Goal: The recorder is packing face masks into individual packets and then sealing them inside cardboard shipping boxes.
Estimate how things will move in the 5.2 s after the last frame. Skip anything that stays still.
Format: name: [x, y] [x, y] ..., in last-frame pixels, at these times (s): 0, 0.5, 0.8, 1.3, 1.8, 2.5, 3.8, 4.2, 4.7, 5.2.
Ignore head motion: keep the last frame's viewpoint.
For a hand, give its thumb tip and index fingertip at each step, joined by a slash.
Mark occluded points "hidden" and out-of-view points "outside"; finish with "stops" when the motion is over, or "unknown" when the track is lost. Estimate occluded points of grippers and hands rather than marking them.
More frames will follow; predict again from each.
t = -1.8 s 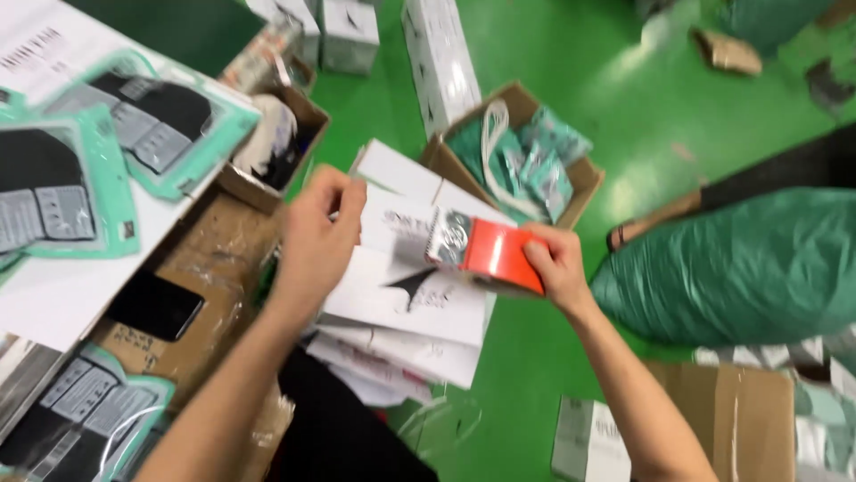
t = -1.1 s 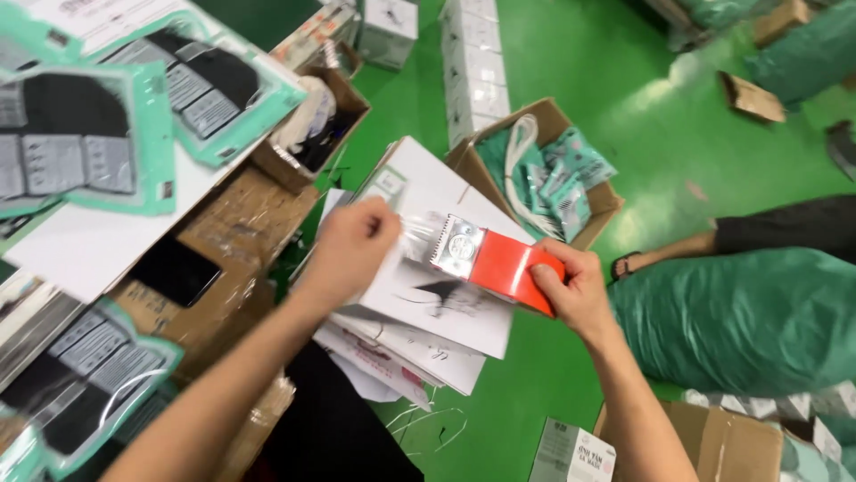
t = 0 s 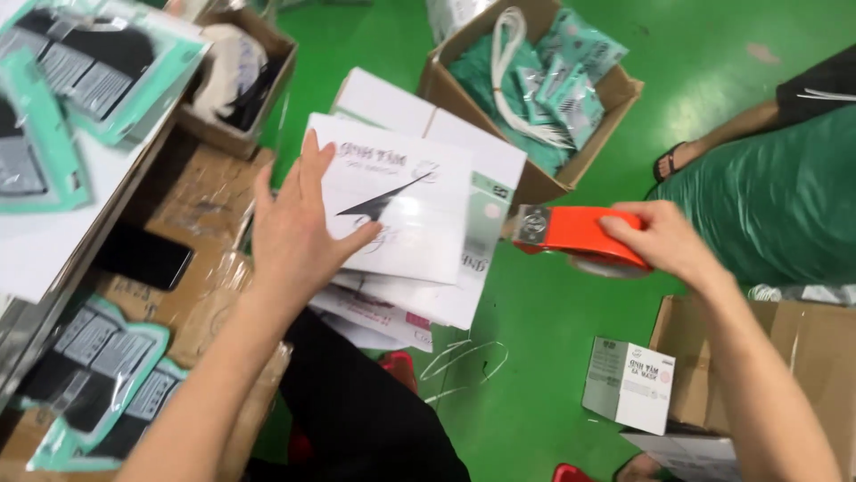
red tape dispenser: [588, 236] [500, 230] [495, 209] [466, 233] [470, 220] [474, 220] hidden hidden hidden [626, 66]
small white box with black logo: [391, 201] [359, 196] [359, 138] [357, 2] stops
white printed cardboard carton: [475, 201] [475, 201] [475, 201] [419, 210] [419, 214] [418, 197] [388, 231] [416, 168] [421, 172] [409, 177]
left hand: [377, 231]/[320, 142] [499, 285]/[506, 268] [321, 170]/[302, 141] [353, 157]/[339, 147] [385, 144]/[366, 128] [357, 133]/[343, 140] [264, 85]/[231, 55] [382, 215]/[403, 198] [345, 200]/[329, 135] [337, 202]/[349, 144]
right hand: [606, 222]/[602, 219] [517, 245]/[532, 226] [529, 200]/[542, 202] [510, 221]/[484, 220] [510, 216]/[482, 222] [517, 214]/[486, 215] [513, 185]/[509, 148] [478, 131]/[501, 67] [521, 180]/[528, 161] [725, 51]/[666, 55]

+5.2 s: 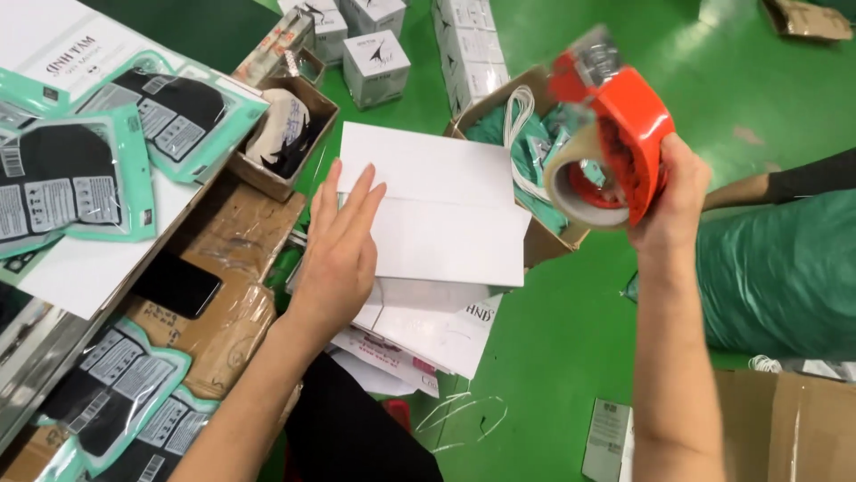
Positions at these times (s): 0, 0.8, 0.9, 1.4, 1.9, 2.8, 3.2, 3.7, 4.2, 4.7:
red tape dispenser: [613, 141] [541, 188] [508, 189] [484, 198] [640, 254] [517, 222] [490, 221] stops
white printed cardboard carton: [431, 214] [377, 264] [377, 264] [402, 265] [448, 220] [409, 205] [389, 179] [410, 210] [316, 279] [316, 279]
left hand: [364, 236]/[379, 188] [420, 181]/[416, 204] [343, 184]/[347, 205] [362, 244]/[294, 165] [389, 251]/[396, 158] [326, 135]/[325, 148] [256, 252]/[285, 236] [396, 296]/[379, 226] outside outside
right hand: [685, 134]/[640, 134] [572, 171]/[548, 168] [522, 183]/[518, 180] [467, 182]/[479, 190] [677, 246]/[668, 234] [501, 213]/[494, 218] [493, 260]/[494, 214] [483, 267]/[464, 216] outside/[195, 475] outside

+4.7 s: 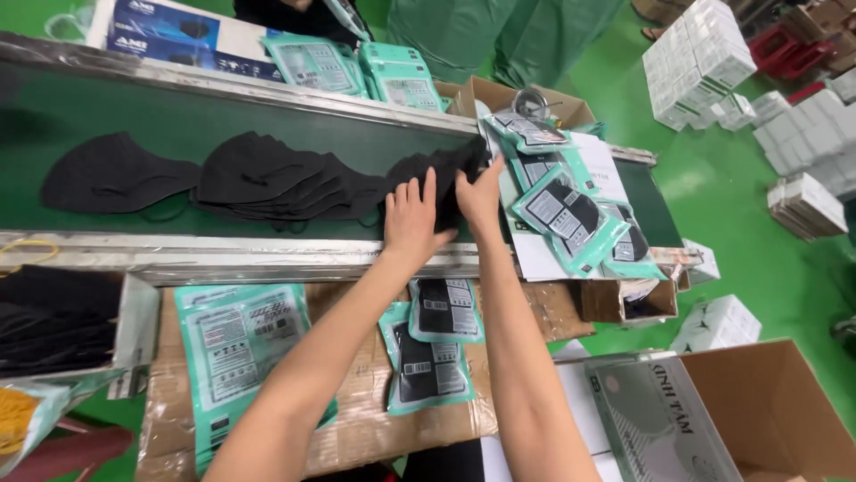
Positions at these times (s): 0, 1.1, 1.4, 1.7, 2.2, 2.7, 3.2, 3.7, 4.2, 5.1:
stack of black masks: [435, 181] [385, 380] [367, 380] [398, 368] [355, 336] [312, 425] [370, 424] [412, 329] [494, 408] hidden
teal mask packet: [245, 348] [245, 348] [245, 348] [245, 348] [221, 344] [246, 374] [320, 315] [385, 319] [452, 367] [470, 338]
stack of black masks: hidden hidden hidden hidden hidden hidden [234, 182] [234, 182] [234, 182] [396, 166]
left hand: [451, 239]/[427, 175] [380, 407]/[347, 342] [372, 407]/[331, 347] [343, 436]/[318, 393] [238, 401]/[242, 394] [256, 405]/[259, 389] [329, 395]/[304, 369] [409, 413]/[399, 397] [452, 407]/[455, 391] [433, 197]/[425, 165]
right hand: [459, 176]/[501, 157] [384, 410]/[413, 327] [383, 414]/[403, 349] [413, 366]/[413, 347] [373, 332]/[375, 322] [322, 394]/[320, 378] [380, 383]/[388, 346] [414, 380]/[414, 379] [512, 395]/[526, 373] [512, 290]/[537, 269]

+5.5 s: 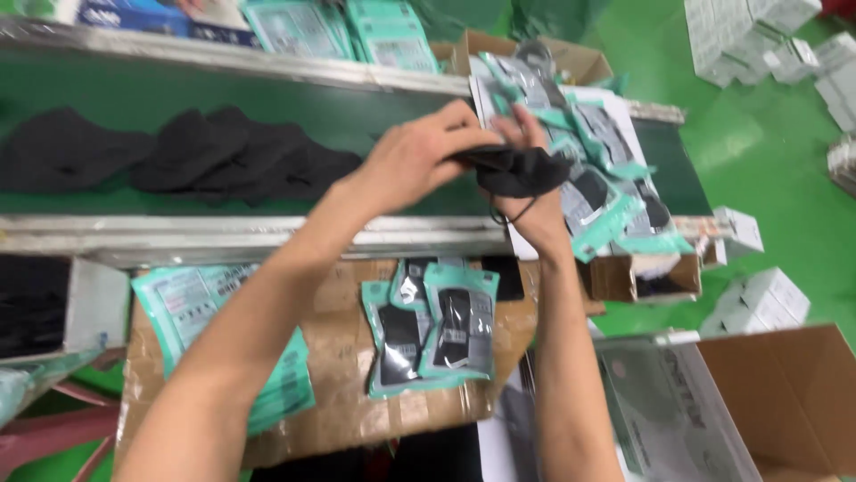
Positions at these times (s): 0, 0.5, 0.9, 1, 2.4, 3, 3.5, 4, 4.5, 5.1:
stack of black masks: [515, 167] [448, 151] [448, 141] [458, 126] [403, 144] [305, 323] [329, 335] [368, 305] [387, 351] [411, 412]
teal mask packet: [201, 321] [201, 321] [201, 321] [201, 321] [201, 321] [220, 301] [280, 278] [301, 264] [386, 378] [424, 399]
left hand: [459, 164]/[485, 125] [442, 187]/[401, 97] [433, 168]/[420, 114] [438, 150]/[429, 102] [381, 182]/[317, 97] [254, 330]/[258, 319] [295, 369]/[289, 359] [349, 338]/[340, 330] [413, 404]/[412, 371] [402, 357]/[401, 355]
right hand: [482, 187]/[520, 122] [467, 154]/[483, 110] [564, 86]/[569, 83] [511, 108]/[503, 97] [425, 157]/[430, 149] [319, 308]/[319, 298] [333, 340]/[346, 319] [399, 354]/[396, 343] [429, 402]/[434, 382] [475, 348]/[470, 345]

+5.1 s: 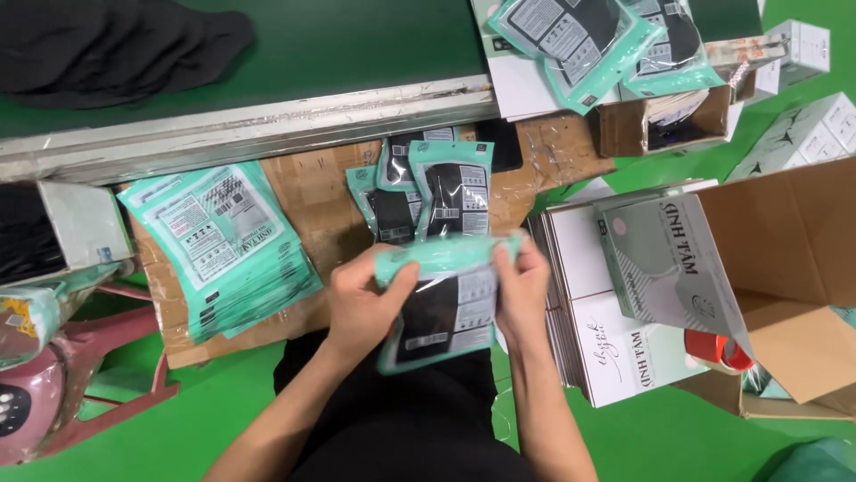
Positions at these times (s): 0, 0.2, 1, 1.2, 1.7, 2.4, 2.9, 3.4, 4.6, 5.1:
white printed cardboard carton: [729, 261] [729, 261] [729, 261] [729, 261] [753, 368] [736, 314] stops
teal mask packet: [452, 191] [452, 191] [402, 206] [443, 236] outside hidden hidden hidden hidden hidden
stack of black masks: [428, 311] [414, 297] hidden hidden hidden hidden hidden hidden hidden hidden
teal mask packet: [441, 297] [427, 282] [405, 264] [443, 304] outside hidden hidden hidden [733, 297] [733, 297]
stack of black masks: [120, 47] [120, 47] [120, 47] [120, 47] [120, 47] [120, 47] outside [206, 63] hidden hidden
teal mask packet: [383, 210] [383, 210] [380, 197] [451, 217] outside hidden hidden hidden hidden hidden
left hand: [411, 264]/[410, 261] [399, 239]/[402, 238] [398, 262]/[376, 241] [434, 291]/[416, 258] [737, 401]/[767, 398] [254, 111]/[131, 14] [162, 27]/outside [273, 118]/[201, 9] unknown
right hand: [494, 247]/[489, 244] [468, 256]/[466, 249] [445, 229]/[464, 204] [455, 299]/[471, 257] outside [486, 114]/[497, 76] [285, 48]/outside [268, 118]/outside unknown

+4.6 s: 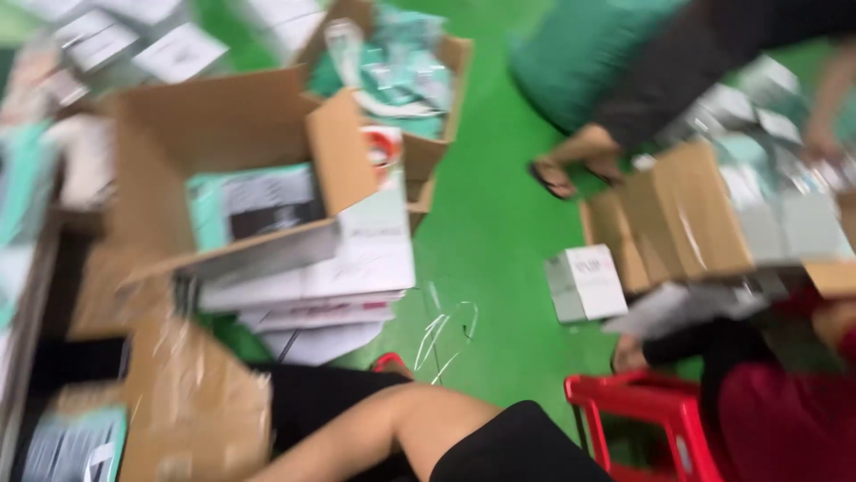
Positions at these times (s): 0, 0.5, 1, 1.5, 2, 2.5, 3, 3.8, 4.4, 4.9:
white printed cardboard carton: [234, 181] [234, 181] [234, 181] [234, 181] [234, 181] [234, 181] [234, 181] [195, 151] [21, 254] [21, 254]
teal mask packet: hidden hidden [126, 413] outside outside outside outside [223, 185] outside outside
teal mask packet: [74, 449] [74, 449] [74, 449] [74, 449] [74, 449] [59, 425] [109, 453] hidden hidden hidden
teal mask packet: outside outside outside outside outside outside [35, 472] hidden hidden hidden

